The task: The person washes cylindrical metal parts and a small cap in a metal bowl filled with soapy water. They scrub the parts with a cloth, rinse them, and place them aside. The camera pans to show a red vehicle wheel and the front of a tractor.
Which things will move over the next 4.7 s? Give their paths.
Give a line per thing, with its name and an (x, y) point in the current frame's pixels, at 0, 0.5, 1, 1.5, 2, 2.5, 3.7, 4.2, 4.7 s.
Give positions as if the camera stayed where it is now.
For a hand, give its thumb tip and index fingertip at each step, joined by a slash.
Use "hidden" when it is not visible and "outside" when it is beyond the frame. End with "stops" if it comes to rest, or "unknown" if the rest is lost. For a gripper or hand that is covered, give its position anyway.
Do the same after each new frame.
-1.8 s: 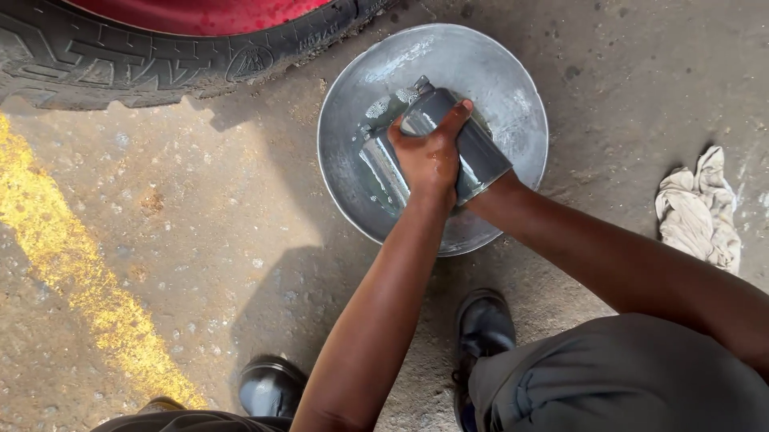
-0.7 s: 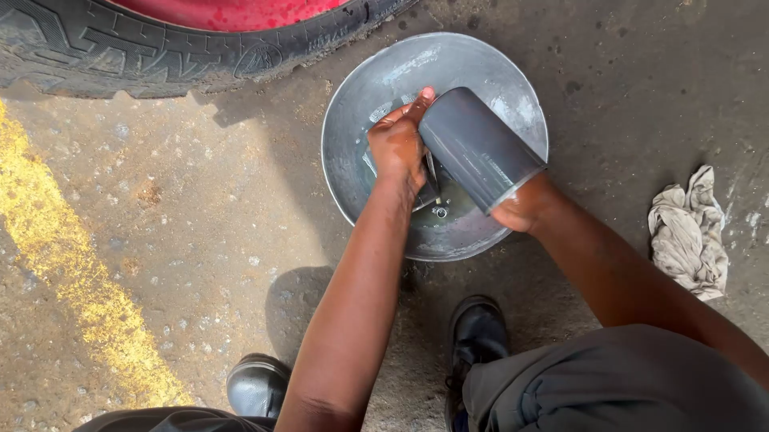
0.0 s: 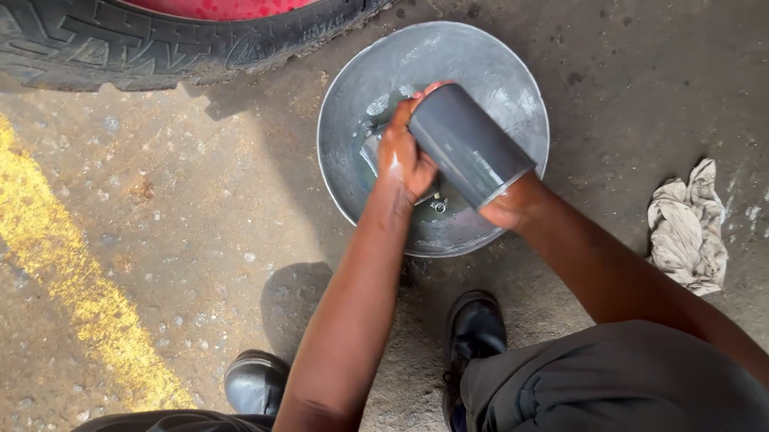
large grey metal filter canister: (471, 144) (467, 147) (395, 112) (369, 135) (418, 135) (421, 129) (468, 138) (465, 128) (473, 133)
small blue cloth: hidden hidden (463, 155) (467, 151) (506, 91) (453, 83) (459, 105) (479, 85) (491, 97)
left hand: (410, 93)/(432, 96) (449, 89)/(436, 82) (331, 68)/(360, 66) (311, 101)/(353, 97) (360, 112)/(407, 119) (363, 111)/(411, 119) (502, 177)/(419, 80) (490, 167)/(415, 68) (500, 166)/(448, 61)
right hand: (475, 141)/(458, 136) (442, 172)/(432, 160) (470, 117)/(464, 93) (472, 165)/(461, 141) (484, 101)/(475, 73) (426, 65)/(433, 87) (458, 88)/(453, 90) (466, 93)/(466, 70) (481, 101)/(486, 84)

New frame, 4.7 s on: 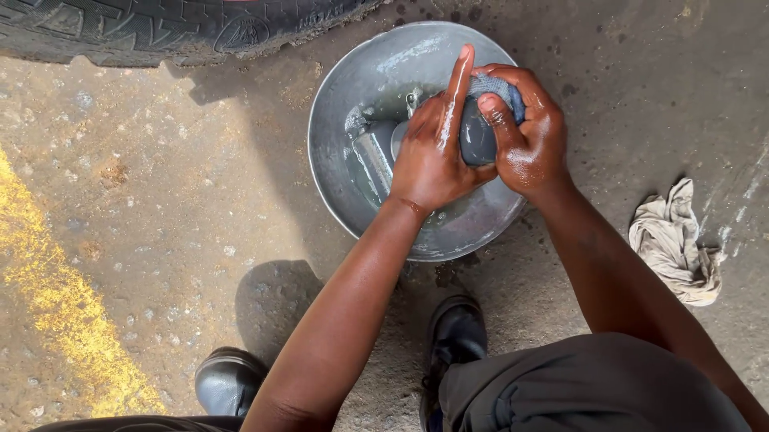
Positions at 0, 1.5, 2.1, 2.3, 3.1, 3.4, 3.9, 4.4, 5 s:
large grey metal filter canister: (473, 130) (486, 106) (486, 116) (479, 121) (415, 122) (424, 121) (429, 117) (395, 126) (398, 120)
small blue cloth: (496, 94) (563, 72) (541, 70) (536, 62) (530, 112) (479, 61) (484, 49) (450, 136) (481, 129)
left hand: (495, 165)/(456, 53) (480, 154)/(469, 70) (482, 161)/(470, 78) (484, 160)/(458, 83) (367, 73)/(414, 80) (377, 82)/(423, 81) (375, 83)/(415, 83) (340, 82)/(384, 81) (342, 83)/(387, 80)
right hand: (484, 97)/(490, 81) (604, 54)/(568, 55) (528, 67)/(536, 66) (549, 45)/(535, 69) (552, 55)/(531, 79) (442, 66)/(451, 68) outside/(464, 37) (445, 159)/(443, 115) (504, 108)/(483, 108)

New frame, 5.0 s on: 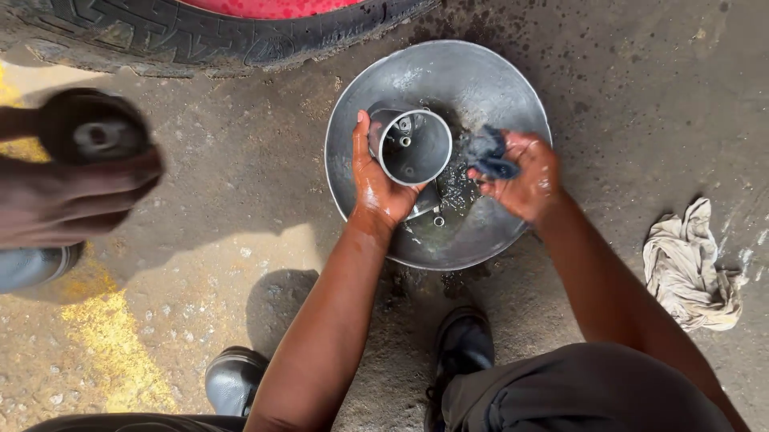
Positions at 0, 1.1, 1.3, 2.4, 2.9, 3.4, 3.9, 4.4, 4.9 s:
large grey metal filter canister: (410, 145) (385, 204) (380, 191) (399, 200) (460, 155) (446, 191) (413, 178) stops
grey metal filter canister: (421, 199) (421, 199) (421, 199) (421, 199) (421, 199) (389, 163) (374, 156) (384, 159) (431, 166)
small blue cloth: (490, 154) (470, 108) (524, 130) (446, 198) (455, 179) (462, 164) (467, 153) (460, 168) (442, 105)
left hand: (357, 112)/(399, 109) (399, 123)/(449, 119) (383, 121)/(433, 119) (409, 120)/(431, 124) (382, 137)/(366, 135) (419, 170)/(345, 152) (351, 135)/(378, 135) (362, 138)/(387, 138) (405, 127)/(412, 120)
right hand: (513, 134)/(493, 134) (473, 109)/(457, 116) (517, 134)/(505, 124) (444, 193)/(482, 115) (524, 144)/(524, 84) (461, 134)/(445, 157) (449, 158)/(470, 122) (464, 179)/(452, 159) (424, 119)/(413, 96)

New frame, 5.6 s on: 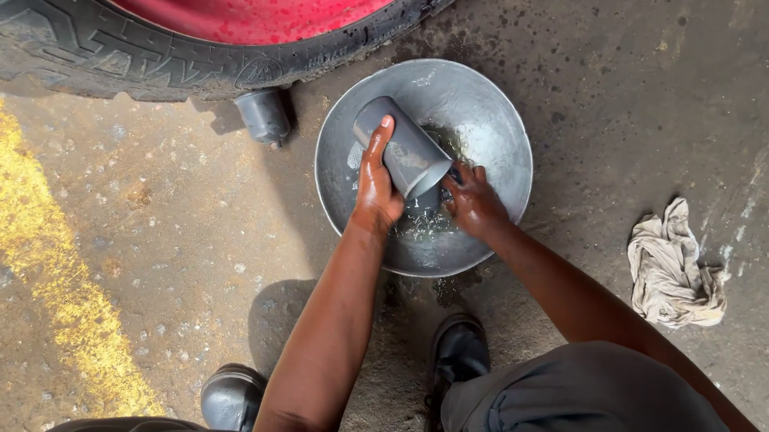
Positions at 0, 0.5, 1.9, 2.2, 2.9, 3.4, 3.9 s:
grey metal filter canister: (402, 148) (419, 143) (381, 172) (355, 188) (355, 188) (355, 187) (373, 179)
small blue cloth: (453, 180) (420, 132) (455, 186) (454, 194) (427, 106) (465, 63) (452, 180)
left hand: (388, 122)/(406, 125) (435, 159)/(399, 119) (342, 149)/(378, 138) (335, 152)/(378, 144) (365, 144)/(406, 129) (369, 143)/(401, 136) (348, 168)/(383, 156)
right hand: (458, 202)/(448, 172) (417, 159)/(416, 114) (466, 185)/(462, 171) (461, 190)/(454, 172) (405, 117)/(398, 105) (435, 40)/(450, 89) (453, 212)/(450, 183)

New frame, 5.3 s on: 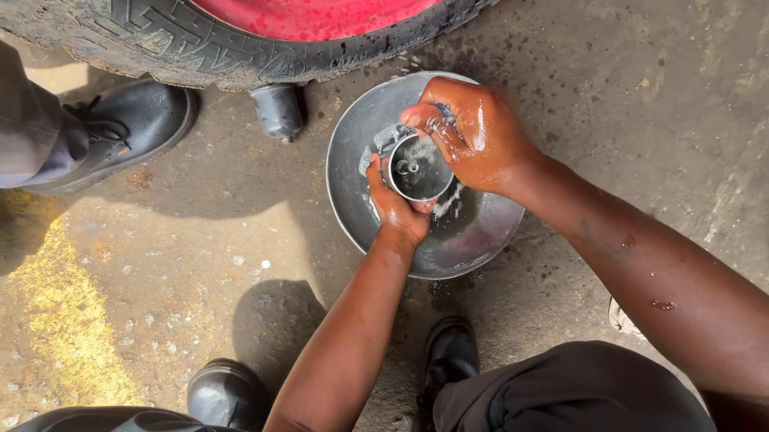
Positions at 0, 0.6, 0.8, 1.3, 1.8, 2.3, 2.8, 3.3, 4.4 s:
grey metal filter canister: (418, 167) (417, 174) (430, 164) (438, 170) (438, 168) (441, 169) (434, 173) (433, 163) (421, 150)
small blue cloth: (442, 115) (470, 179) stops
left hand: (373, 156)/(405, 147) (371, 149)/(405, 153) (392, 140)/(417, 142) (407, 134)/(406, 137) (434, 127)/(395, 130) (436, 131)/(416, 124) (434, 136)/(401, 126) (435, 127)/(393, 127) (408, 122)/(391, 125)
right hand: (428, 119)/(418, 120) (510, 138)/(504, 134) (451, 187)/(433, 182) (424, 194)/(411, 189) (417, 190)/(405, 183) (415, 182)/(403, 172) (406, 186)/(396, 178) (405, 167)/(394, 159) (404, 177)/(393, 158)

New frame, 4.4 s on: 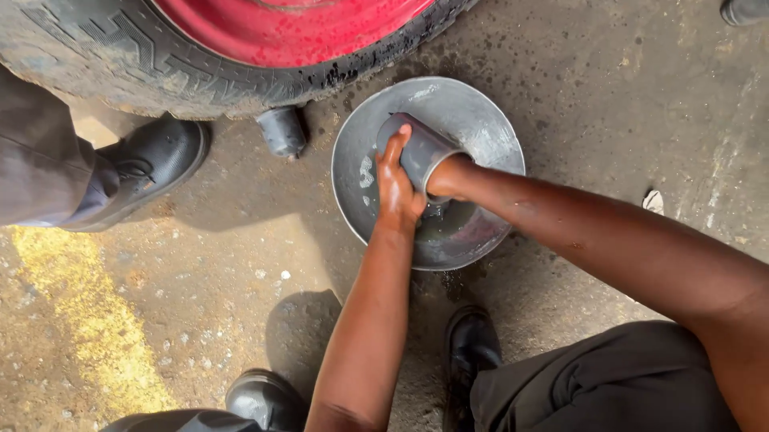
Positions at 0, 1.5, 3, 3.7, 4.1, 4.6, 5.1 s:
grey metal filter canister: (422, 154) (431, 139) (375, 136) (368, 109) (350, 135) (375, 131) (407, 109)
left hand: (410, 127)/(392, 134) (376, 129)/(363, 130) (380, 122)/(331, 115) (393, 114)/(330, 76) (306, 114)/(347, 106) (386, 123)/(328, 87) (424, 150)/(368, 84)
right hand: (407, 182)/(395, 165) (411, 162)/(400, 150) (442, 122)/(432, 111) (435, 146)/(427, 131) (428, 148)/(419, 131) (417, 80)/(400, 82) (396, 131)/(396, 57)

